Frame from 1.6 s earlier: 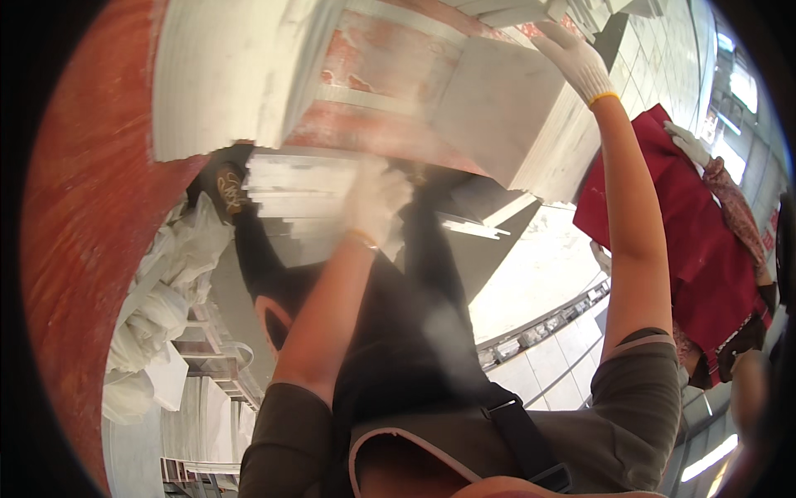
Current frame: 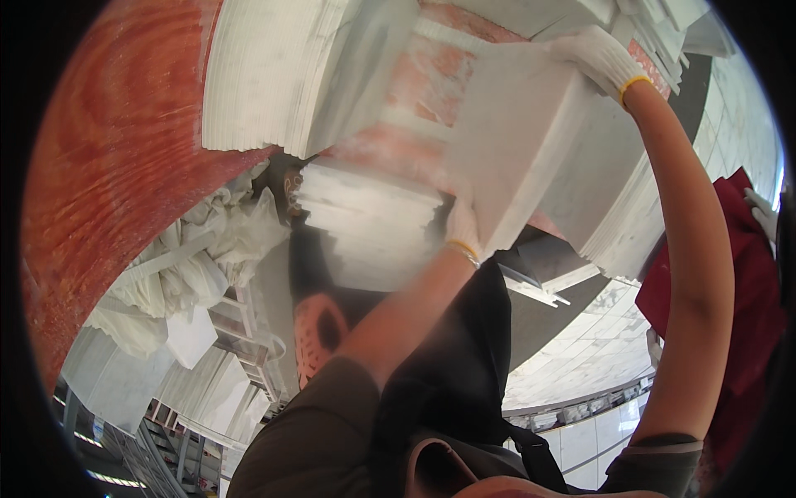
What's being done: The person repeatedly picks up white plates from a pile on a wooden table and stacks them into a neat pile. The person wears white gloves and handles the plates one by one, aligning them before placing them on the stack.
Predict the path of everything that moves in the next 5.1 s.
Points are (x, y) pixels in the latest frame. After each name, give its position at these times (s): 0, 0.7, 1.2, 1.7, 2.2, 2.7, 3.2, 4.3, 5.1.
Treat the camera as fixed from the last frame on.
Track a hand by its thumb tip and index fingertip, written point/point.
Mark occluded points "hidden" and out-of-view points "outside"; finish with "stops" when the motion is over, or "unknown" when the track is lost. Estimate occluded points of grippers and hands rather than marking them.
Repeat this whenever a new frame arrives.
bunch of white marble tiles: (512, 139) (433, 91) (375, 75) (375, 75) (375, 75) (375, 75) (375, 75) (375, 75) hidden
bunch of white marble tiles: (597, 168) (597, 168) (597, 168) (575, 171) (577, 168) (575, 172) (579, 162) (458, 96) (385, 61)
left hand: (468, 182)/(496, 179) (400, 135)/(429, 130) (420, 177)/(444, 179) (552, 196)/(578, 206) (566, 202)/(577, 197) (547, 197)/(565, 203) (536, 195)/(555, 189) (405, 142)/(429, 133) (392, 91)/(362, 37)
right hand: (572, 62)/(565, 59) outside (539, 32)/(535, 25) (633, 98)/(634, 100) (620, 96)/(630, 94) (624, 100)/(629, 96) (622, 102)/(617, 96) outside (401, 37)/(447, 24)

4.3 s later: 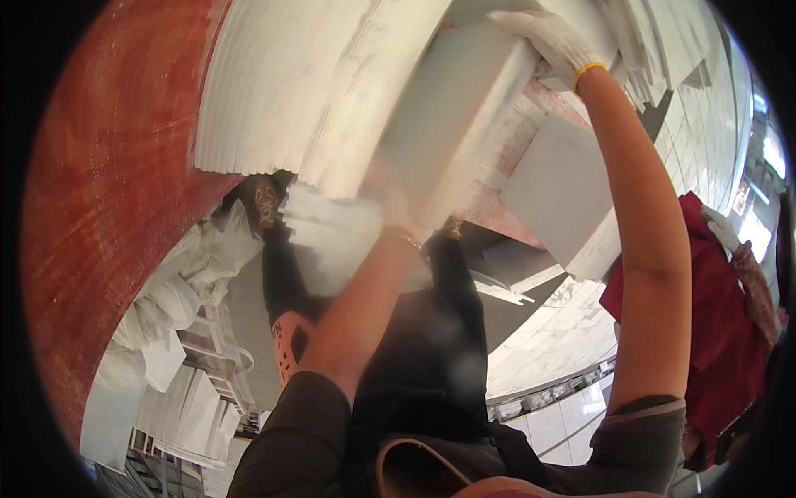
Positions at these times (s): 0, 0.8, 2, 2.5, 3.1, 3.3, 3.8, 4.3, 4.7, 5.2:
bunch of white marble tiles: (458, 122) (393, 81) (393, 81) (393, 81) (393, 81) (393, 81) (393, 81) hidden hidden hidden
single white marble tile: hidden (428, 93) (462, 129) (469, 133) (486, 134) (457, 117) (427, 100) stops
left hand: (401, 163)/(424, 155) (415, 122)/(394, 62) (383, 108)/(366, 65) (379, 101)/(362, 61) (390, 95)/(360, 68) (390, 96)/(363, 64) (371, 95)/(366, 55) (514, 291)/(523, 274) (536, 221)/(549, 228) (520, 215)/(530, 224)
right hand: (497, 18)/(502, 28) (431, 68)/(458, 51) (513, 123)/(502, 101) (521, 126)/(509, 106) (527, 154)/(506, 126) (487, 142)/(473, 114) (525, 181)/(525, 161) (616, 142)/(616, 142) (609, 122)/(610, 121) (595, 128)/(601, 130)

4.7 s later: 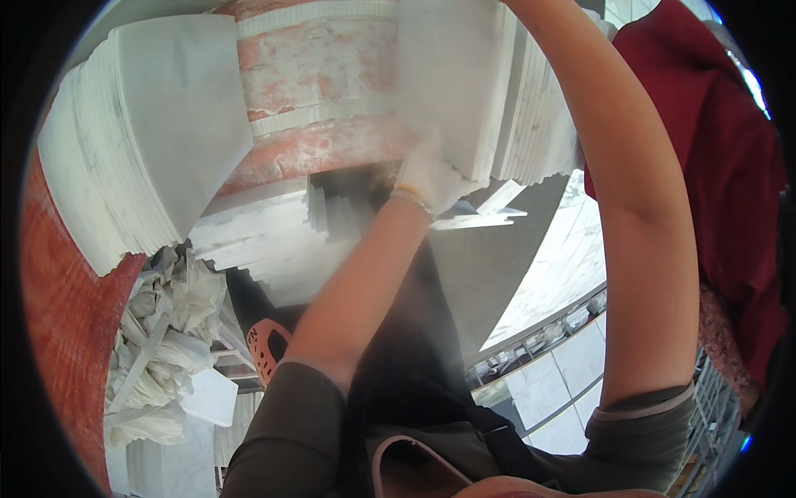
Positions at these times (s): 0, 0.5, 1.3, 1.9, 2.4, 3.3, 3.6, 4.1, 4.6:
bunch of white marble tiles: (454, 81) (434, 81) (273, 89) (239, 103) (217, 118) (217, 118) (217, 118) hidden hidden
bunch of white marble tiles: hidden (480, 75) (480, 75) (480, 75) (480, 75) (457, 78) (357, 89) (294, 86) (216, 108)
left hand: (436, 129)/(469, 128) (410, 132)/(443, 134) (280, 150)/(297, 138) (289, 186)/(281, 175) (421, 176)/(442, 175) (420, 137)/(456, 132) (321, 158)/(355, 135) (296, 152)/(310, 145) (361, 191)/(389, 206)
right hand: outside outside outside (156, 10)/(202, 9) outside outside outside outside outside

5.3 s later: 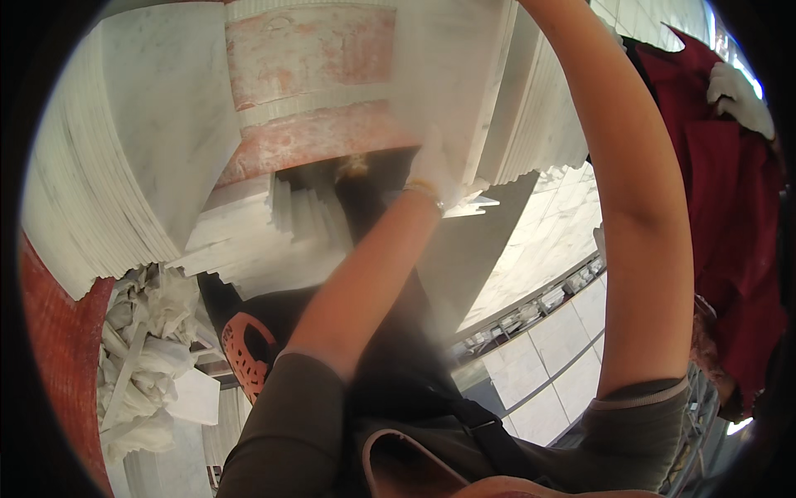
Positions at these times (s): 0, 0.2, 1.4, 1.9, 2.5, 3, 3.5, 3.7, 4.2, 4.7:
bunch of white marble tiles: (454, 81) (452, 81) (220, 114) (186, 133) (186, 133) (186, 133) hidden hidden hidden hidden
bunch of white marble tiles: hidden hidden (479, 76) (479, 76) (460, 87) (401, 92) (298, 82) (281, 87) (208, 122) (208, 122)
bunch of white marble tiles: hidden hidden hidden hidden hidden (452, 74) (452, 74) (452, 74) (452, 74) (487, 87)
left hand: (446, 134)/(471, 125) (438, 133)/(460, 122) (260, 170)/(271, 161) (436, 166)/(463, 184) (435, 131)/(480, 139) (351, 156)/(396, 150) (309, 157)/(291, 150) (281, 156)/(295, 154) (321, 184)/(362, 187) (468, 131)/(494, 127)
right hand: outside outside (167, 6)/outside (518, 1)/outside outside outside outside outside outside outside

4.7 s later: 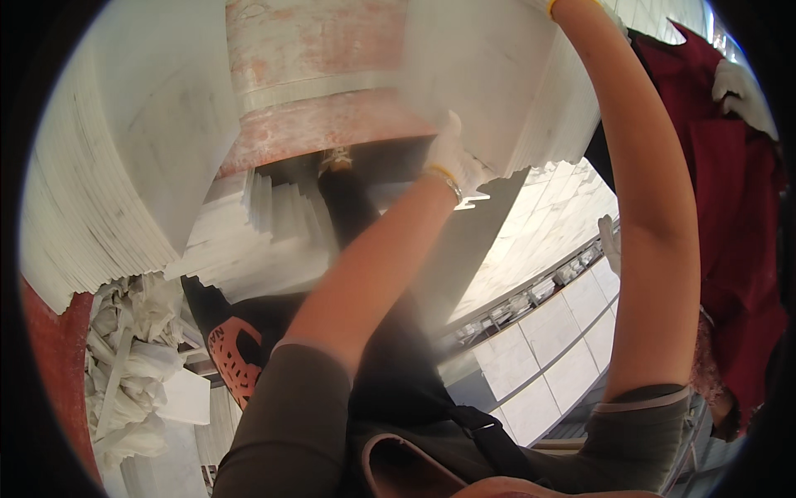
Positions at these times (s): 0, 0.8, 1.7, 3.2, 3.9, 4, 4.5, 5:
bunch of white marble tiles: (479, 75) (402, 80) (258, 79) (203, 102) hidden hidden hidden hidden
bunch of white marble tiles: hidden (505, 79) (505, 79) (471, 66) (321, 69) (312, 65) (262, 72) (224, 94)
left hand: (458, 122)/(486, 118) (360, 143)/(393, 138) (229, 205)/(270, 173) (438, 123)/(459, 105) (343, 140)/(324, 121) (336, 131)/(316, 116) (274, 185)/(314, 173) (116, 169)/(76, 153)

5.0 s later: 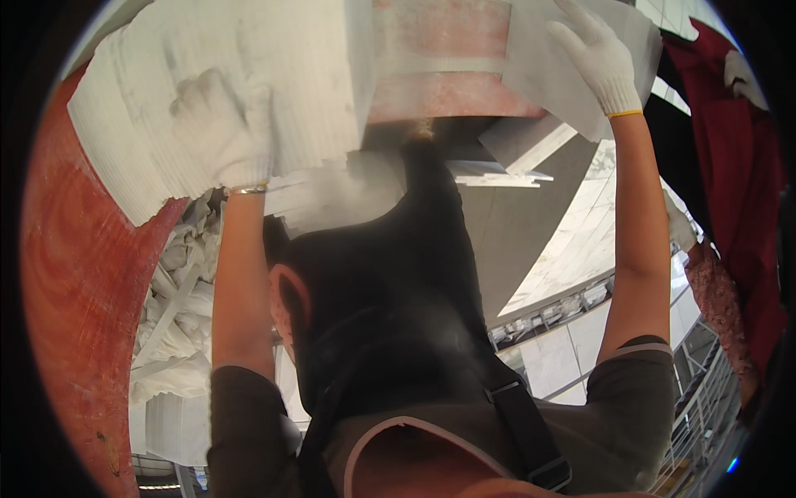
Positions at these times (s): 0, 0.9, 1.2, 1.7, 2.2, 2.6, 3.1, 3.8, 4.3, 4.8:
bunch of white marble tiles: (560, 62) (560, 62) (560, 62) (560, 62) (560, 62) (561, 61) (563, 63) (486, 44) (436, 33) (366, 38)
left hand: (256, 91)/(211, 74) (263, 80)/(214, 65) (262, 82)/(215, 66) (259, 73)/(214, 60) (484, 118)/(475, 103) (557, 107)/(575, 103) (551, 102)/(567, 97) (465, 96)/(478, 88) (415, 89)/(433, 77) (383, 188)/(402, 153)
right hand: (552, 33)/(564, 10) (563, 102)/(570, 72) (584, 102)/(600, 69) (589, 103)/(611, 71) (596, 9)/outside outside/(591, 2) outside outside outside outside

